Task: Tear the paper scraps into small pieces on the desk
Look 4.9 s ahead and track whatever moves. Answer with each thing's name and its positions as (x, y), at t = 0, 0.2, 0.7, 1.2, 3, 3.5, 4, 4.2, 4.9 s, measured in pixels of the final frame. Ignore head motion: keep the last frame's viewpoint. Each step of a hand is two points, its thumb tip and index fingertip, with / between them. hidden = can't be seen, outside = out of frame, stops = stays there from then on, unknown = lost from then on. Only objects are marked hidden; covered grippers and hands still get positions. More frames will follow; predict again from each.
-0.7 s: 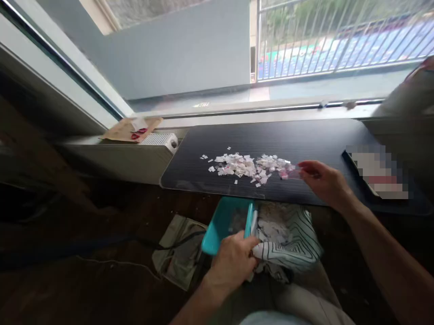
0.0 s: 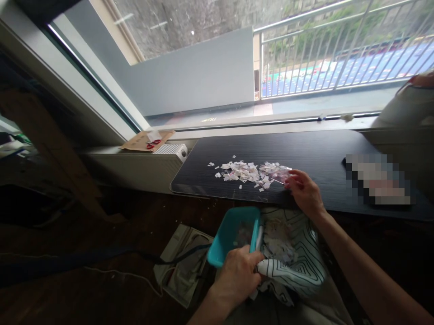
teal plastic bin: (235, 235) (244, 242) (243, 238) (246, 239) hidden hidden hidden (250, 231) (253, 229)
white bag with black line pattern: (289, 253) (300, 266) (296, 256) (303, 258) hidden hidden hidden (310, 251) (313, 253)
pink transparent protractor: (282, 178) (286, 178) (284, 176) (284, 178) (293, 177) (298, 171) (294, 174) (290, 177) (284, 180)
left hand: (259, 270)/(262, 268) (267, 286)/(266, 281) (271, 273)/(266, 265) (279, 280)/(273, 270) unknown
right hand: (288, 178)/(288, 172) (291, 177)/(291, 169) (290, 178)/(290, 167) (289, 179)/(290, 169) (304, 176)/(302, 171) (308, 172)/(305, 166) (303, 174)/(302, 165) (302, 176)/(299, 168) (296, 179)/(292, 173)

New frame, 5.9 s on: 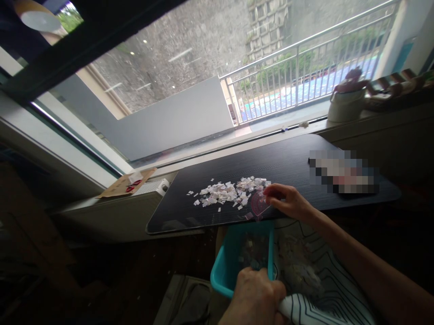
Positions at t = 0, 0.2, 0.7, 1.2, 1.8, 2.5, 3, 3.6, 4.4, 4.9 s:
white bag with black line pattern: (317, 274) (316, 273) (315, 272) (310, 269) (307, 269) (307, 271) (307, 273) (307, 274) (307, 272) (304, 271)
pink transparent protractor: (258, 202) (258, 200) (255, 203) (256, 187) (251, 192) (256, 197) (254, 201) (254, 206) (248, 195) (248, 195)
left hand: (283, 317)/(278, 307) (283, 317)/(278, 306) (280, 315)/(276, 305) (278, 314)/(273, 301) (276, 311)/(270, 301) (274, 312)/(270, 303) (272, 309)/(268, 308) stops
right hand: (268, 199)/(264, 196) (267, 198)/(263, 194) (263, 202)/(260, 199) (265, 187)/(262, 182) (261, 192)/(257, 188) (265, 194)/(262, 189) (263, 198)/(259, 195) (263, 201)/(259, 199) (256, 195)/(254, 192) (256, 195)/(254, 190)

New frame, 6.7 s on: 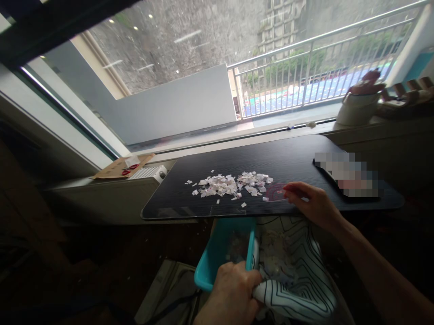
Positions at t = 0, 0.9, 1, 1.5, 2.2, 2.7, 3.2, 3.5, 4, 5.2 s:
teal plastic bin: (227, 250) (226, 250) (226, 250) (226, 249) (223, 250) (200, 256) (199, 257) (201, 256) (233, 246) (239, 244)
white bag with black line pattern: (292, 266) (290, 266) (291, 267) (291, 266) (287, 264) (258, 258) (259, 261) (262, 260) (299, 268) (309, 268)
pink transparent protractor: (275, 192) (279, 187) (277, 189) (277, 186) (279, 202) (246, 195) (259, 203) (260, 202) (276, 192) (266, 182)
left hand: (256, 298)/(256, 297) (254, 297)/(255, 296) (254, 298)/(255, 296) (258, 296)/(258, 296) (252, 292)/(254, 293) (227, 293)/(232, 292) (228, 292)/(229, 295) (231, 291)/(233, 293) (265, 303)/(261, 300) (272, 300)/(268, 297)
right hand: (286, 193)/(284, 187) (288, 188)/(287, 184) (288, 189)/(286, 185) (286, 188)/(283, 184) (288, 201)/(286, 197) (257, 196)/(253, 193) (268, 202)/(264, 198) (272, 201)/(269, 197) (287, 195)/(285, 188) (276, 182)/(274, 178)

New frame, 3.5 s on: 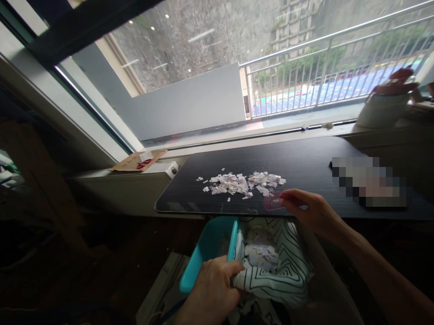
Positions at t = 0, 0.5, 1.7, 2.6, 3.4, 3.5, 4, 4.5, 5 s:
teal plastic bin: (212, 250) (244, 244) (250, 243) (253, 244) stops
white bag with black line pattern: (273, 260) (313, 272) (324, 273) (328, 274) stops
pink transparent protractor: (273, 202) (289, 193) (279, 182) (282, 192) (283, 190) (283, 192) (278, 193) (281, 191) (286, 189)
left hand: (241, 287)/(243, 289) (275, 303)/(272, 299) (283, 301)/(279, 298) (285, 305)/(281, 300) (287, 304)/(281, 299) (287, 304)/(281, 299) (287, 304)/(281, 298) (289, 305)/(282, 300) (289, 306)/(283, 299)
right hand: (286, 202)/(282, 197) (301, 197)/(299, 190) (290, 183)/(287, 178) (294, 194)/(291, 189) (293, 191)/(290, 186) (293, 192)/(290, 188) (288, 192)/(286, 188) (290, 192)/(288, 187) (296, 191)/(293, 185)

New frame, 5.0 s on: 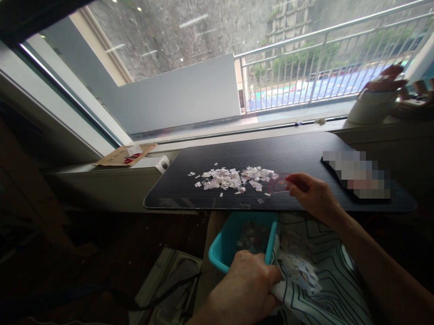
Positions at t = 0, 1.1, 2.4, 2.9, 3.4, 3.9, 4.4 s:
pink transparent protractor: (278, 184) (265, 197) (269, 194) (266, 195) (264, 192) (260, 200) (262, 196)
right hand: (287, 186)/(285, 181) (276, 195)/(273, 192) (277, 196)/(275, 192) (277, 196)/(275, 193) (274, 194)/(273, 192) stops

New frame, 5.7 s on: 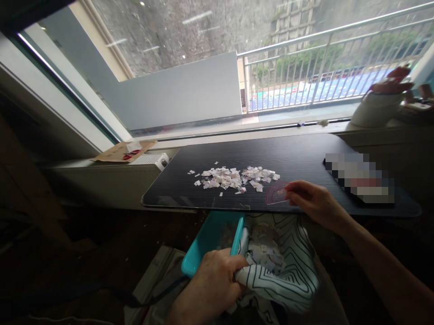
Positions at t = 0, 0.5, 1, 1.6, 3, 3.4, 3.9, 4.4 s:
teal plastic bin: (216, 241) (215, 242) (222, 242) (223, 242) (227, 242) stops
white bag with black line pattern: (278, 261) (276, 262) (285, 264) (288, 265) (293, 266) stops
pink transparent protractor: (276, 195) (279, 181) (278, 183) (282, 181) (283, 182) (281, 185) (286, 183) (285, 183)
left hand: (238, 283)/(242, 285) (239, 284)/(242, 287) (247, 288)/(248, 291) (249, 288)/(251, 291) (254, 291)/(255, 293) stops
right hand: (287, 193)/(285, 189) (287, 181)/(284, 177) (287, 182)/(285, 179) (292, 181)/(290, 178) (294, 184)/(292, 180) (292, 186)/(289, 182) (295, 185)/(292, 181) (295, 185)/(292, 181)

